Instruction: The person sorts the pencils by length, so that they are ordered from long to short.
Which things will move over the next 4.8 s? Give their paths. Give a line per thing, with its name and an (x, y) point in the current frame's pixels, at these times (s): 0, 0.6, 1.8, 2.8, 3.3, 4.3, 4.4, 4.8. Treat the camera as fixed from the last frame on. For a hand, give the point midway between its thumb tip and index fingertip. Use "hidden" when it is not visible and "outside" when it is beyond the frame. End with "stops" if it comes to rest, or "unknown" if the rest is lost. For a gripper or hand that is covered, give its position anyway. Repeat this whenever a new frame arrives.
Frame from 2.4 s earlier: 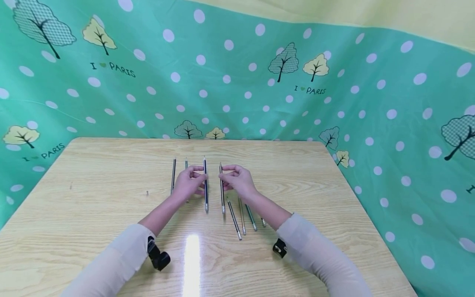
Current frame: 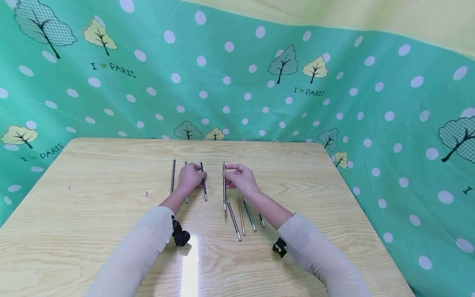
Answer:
black striped pencil: (224, 186) (225, 185) (227, 180) (220, 175) stops
right hand: (220, 171) (221, 169) (222, 166) (215, 161) (213, 162) stops

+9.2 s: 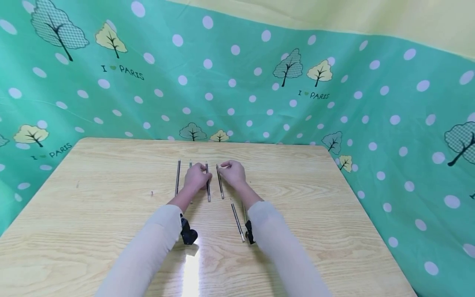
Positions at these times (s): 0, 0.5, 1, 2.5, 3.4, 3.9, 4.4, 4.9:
dark patterned pencil: (237, 222) (237, 222) (237, 222) (237, 222) (237, 222) (237, 221) (231, 220) (225, 219)
left hand: (204, 172) (204, 169) (209, 170) (217, 191) (227, 210) stops
right hand: (216, 168) (219, 169) (222, 169) (234, 187) (241, 204) (240, 206) (238, 206) (235, 207)

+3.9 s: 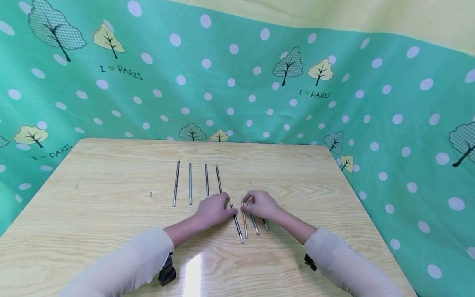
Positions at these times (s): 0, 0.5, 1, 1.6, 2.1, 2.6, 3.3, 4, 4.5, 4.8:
dark patterned pencil: (237, 222) (230, 221) (224, 220) (224, 218) (223, 218) (223, 218) (222, 217) (223, 208) (221, 201) (220, 199)
gold pencil: (244, 219) (244, 218) (243, 218) (242, 218) (242, 217) (242, 216) (243, 213) (240, 207) (238, 198) (235, 197)
left hand: (229, 208) (229, 208) (226, 207) (226, 206) (225, 205) (225, 204) (223, 204) (222, 192) (218, 185) (217, 183)
right hand: (239, 207) (237, 207) (234, 208) (233, 208) (233, 209) (233, 209) (234, 206) (233, 198) (232, 188) (229, 186)

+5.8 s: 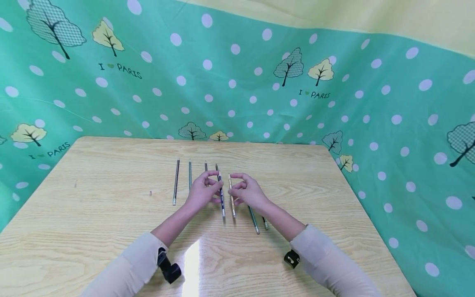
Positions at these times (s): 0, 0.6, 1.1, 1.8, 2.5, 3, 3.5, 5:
dark patterned pencil: (222, 194) (224, 190) (229, 185) (230, 181) stops
gold pencil: (232, 196) (235, 195) (236, 191) (238, 189) (240, 188) (242, 186) (243, 185) (249, 179)
left hand: (218, 178) (220, 174) (225, 168) (225, 167) (227, 166) (227, 168) stops
right hand: (226, 184) (229, 183) (231, 181) (234, 178) (236, 176) (237, 175) (239, 174) (244, 170)

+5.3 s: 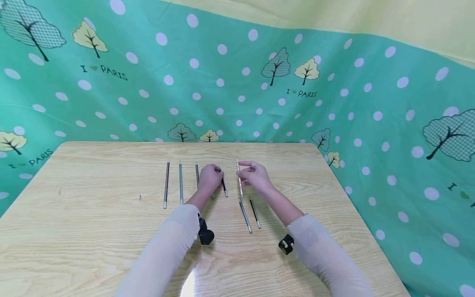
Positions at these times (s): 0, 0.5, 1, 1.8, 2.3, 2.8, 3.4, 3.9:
right hand: (235, 169) (233, 167) (232, 167) (230, 169) (227, 170) stops

